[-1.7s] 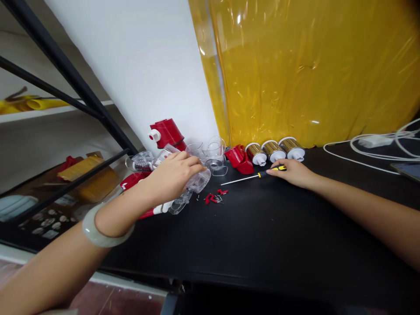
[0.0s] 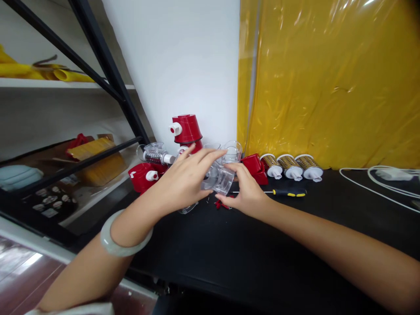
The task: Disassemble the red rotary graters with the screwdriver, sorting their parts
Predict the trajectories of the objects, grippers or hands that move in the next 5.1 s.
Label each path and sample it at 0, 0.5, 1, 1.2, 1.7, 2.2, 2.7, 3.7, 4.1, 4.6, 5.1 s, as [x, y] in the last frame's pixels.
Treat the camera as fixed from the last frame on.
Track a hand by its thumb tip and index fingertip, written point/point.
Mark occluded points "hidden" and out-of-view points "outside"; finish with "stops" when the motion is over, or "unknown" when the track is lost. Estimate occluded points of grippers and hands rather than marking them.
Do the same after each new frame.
clear plastic grater housing: [215, 173] [214, 159] [218, 167] [218, 167] [211, 152] [187, 152] [186, 155] [185, 157] [186, 153] [218, 111] [215, 109]
black and yellow screwdriver: [271, 192] [271, 192] [271, 192] [271, 192] [270, 192] [281, 184] [261, 193] [259, 194] [256, 198] [241, 180] [238, 181]
left hand: [212, 186]/[225, 155] [215, 174]/[202, 162] [218, 192]/[201, 168] [215, 189]/[201, 168] [199, 171]/[204, 155] [176, 172]/[185, 157] [181, 174]/[183, 162] [184, 177]/[182, 160] [181, 178]/[179, 155] [210, 124]/[206, 112] [202, 124]/[202, 111]
right hand: [219, 197]/[225, 168] [239, 162]/[223, 165] [247, 159]/[223, 168] [247, 164]/[223, 174] [278, 196]/[280, 196] [289, 193]/[287, 187] [266, 206]/[265, 204] [271, 207]/[264, 200] [259, 210]/[265, 207] [234, 199]/[232, 187] [237, 193]/[233, 184]

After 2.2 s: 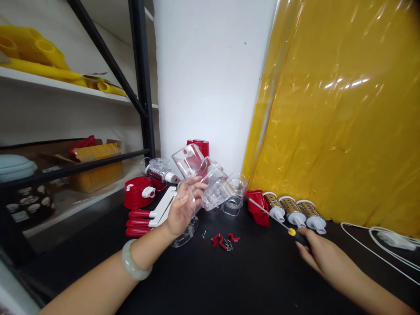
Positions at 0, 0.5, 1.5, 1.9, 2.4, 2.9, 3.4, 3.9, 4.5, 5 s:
clear plastic grater housing: [202, 178] [200, 180] [198, 181] [202, 179] [244, 147] [240, 145] [248, 148] stops
black and yellow screwdriver: [288, 229] [267, 237] [266, 238] [261, 241] [248, 216] [247, 217] [248, 219] [249, 221] [248, 222] [251, 224]
left hand: [188, 196]/[197, 181] [191, 199]/[194, 186] [194, 204]/[193, 183] [193, 205]/[193, 178] [236, 158]/[230, 145] [227, 155]/[226, 143] [237, 160]/[232, 144] stops
right hand: [297, 243]/[295, 235] [274, 254]/[270, 251] [281, 257]/[270, 246] [264, 259]/[270, 255] [238, 238]/[235, 223] [244, 232]/[239, 220] [241, 234]/[239, 214] [240, 246]/[237, 205] [240, 243]/[238, 213] [244, 258]/[238, 206]

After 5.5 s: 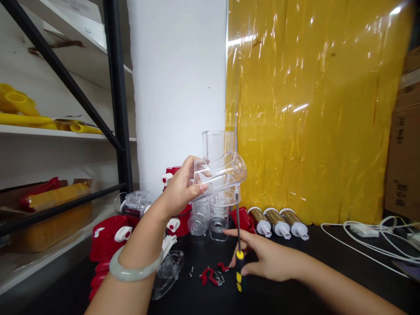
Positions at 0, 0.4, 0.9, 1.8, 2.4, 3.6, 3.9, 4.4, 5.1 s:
black and yellow screwdriver: [240, 248] [240, 249] [241, 251] [241, 254] [241, 254] [241, 255] [242, 256] stops
right hand: [239, 284]/[223, 233] [241, 285]/[224, 232] [240, 291]/[227, 229] [243, 286]/[223, 230] [245, 303]/[224, 232] [240, 284]/[223, 230] [239, 297]/[226, 226] [243, 285]/[224, 228] [242, 299]/[225, 228]

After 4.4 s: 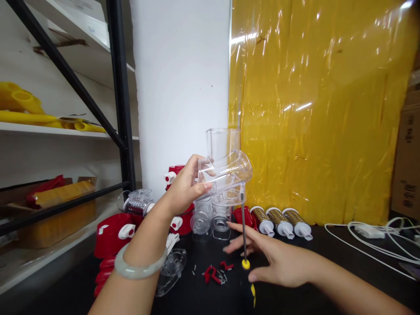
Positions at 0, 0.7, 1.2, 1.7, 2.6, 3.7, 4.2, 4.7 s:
clear plastic grater housing: [223, 171] [223, 170] [224, 171] [219, 166] [214, 228] [205, 216] [182, 207] [173, 203]
black and yellow screwdriver: [245, 256] [246, 258] [247, 264] [247, 264] [266, 215] [261, 215] [243, 241] [240, 259]
left hand: [213, 183]/[210, 168] [213, 184]/[210, 169] [213, 183]/[210, 168] [208, 179]/[207, 165] [204, 246]/[198, 227] [190, 236]/[193, 216] [160, 209]/[184, 210] [149, 212]/[177, 205]
right hand: [246, 283]/[227, 226] [245, 297]/[228, 227] outside/[226, 241] outside/[241, 294] [259, 233]/[257, 237] [244, 231]/[249, 231] [235, 251]/[234, 249] [237, 273]/[237, 277]

